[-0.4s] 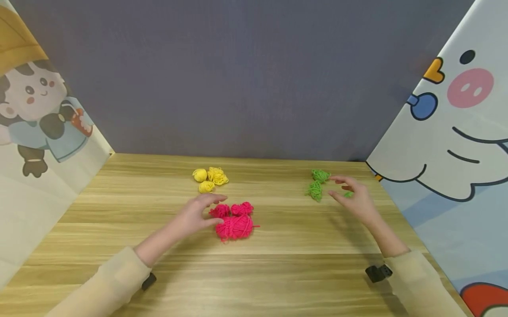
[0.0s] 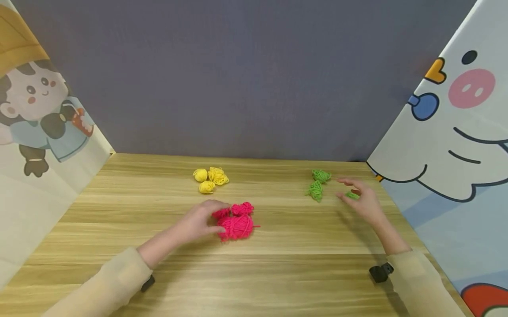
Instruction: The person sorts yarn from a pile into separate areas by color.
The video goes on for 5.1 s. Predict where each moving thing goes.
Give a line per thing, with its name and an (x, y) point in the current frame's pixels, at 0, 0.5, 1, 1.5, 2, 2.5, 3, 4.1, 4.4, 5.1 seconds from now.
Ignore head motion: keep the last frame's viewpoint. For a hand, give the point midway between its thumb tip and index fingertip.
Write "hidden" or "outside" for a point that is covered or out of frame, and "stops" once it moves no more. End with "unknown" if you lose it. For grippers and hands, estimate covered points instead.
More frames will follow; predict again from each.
small green yarn ball: (351, 196) (351, 196) (350, 196) (349, 196) (346, 194) (339, 189) (332, 189) (308, 203) (301, 207) (294, 214)
left hand: (229, 221) (233, 229) stops
right hand: (342, 188) (349, 188) (351, 194) (351, 194) (346, 193) (339, 189) (331, 190) (308, 205) (301, 210) (293, 216)

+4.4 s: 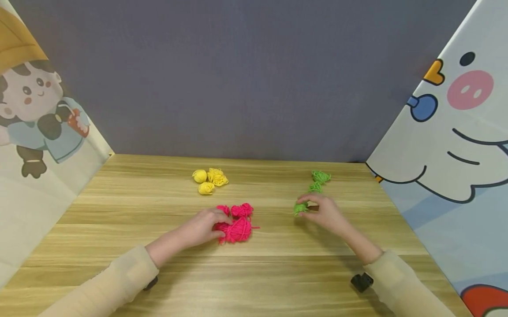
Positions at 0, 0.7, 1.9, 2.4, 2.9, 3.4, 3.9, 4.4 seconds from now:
right hand: (301, 211) (293, 217) (305, 202) (317, 193) (323, 189) (324, 186) (320, 189) (318, 191)

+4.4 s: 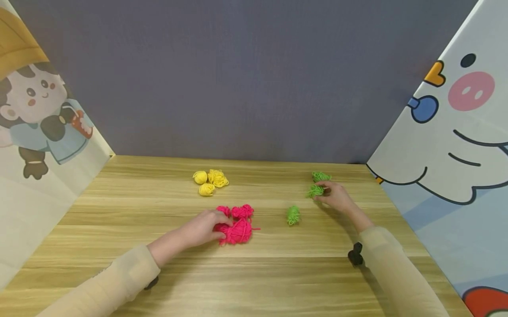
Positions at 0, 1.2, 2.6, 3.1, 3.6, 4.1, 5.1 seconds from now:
loose green yarn bundle: (316, 191) (317, 187) (305, 206) (299, 217) (295, 226) (295, 231) (295, 232)
right hand: (319, 192) (317, 190) (306, 209) (301, 221) (296, 231) (296, 237) (299, 229)

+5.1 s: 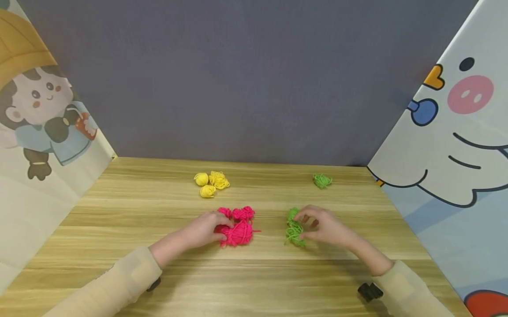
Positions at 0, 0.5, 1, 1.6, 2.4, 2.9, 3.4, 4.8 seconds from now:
right hand: (299, 230) (306, 218) (310, 201) (324, 175) (332, 168) (332, 171) (329, 176) (322, 178)

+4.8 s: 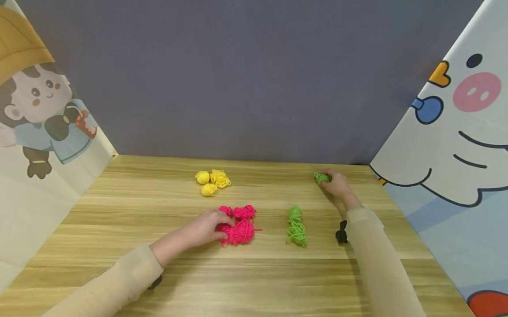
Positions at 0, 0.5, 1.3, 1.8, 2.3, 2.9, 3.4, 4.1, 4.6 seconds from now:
oval green yarn bundle: (322, 178) (323, 178) (323, 176) (323, 175) (325, 177) (327, 182) (325, 190) (319, 210) (312, 218)
right hand: (324, 177) (324, 177) (324, 176) (324, 177) (325, 178) (325, 184) (324, 193) (318, 213) (313, 222)

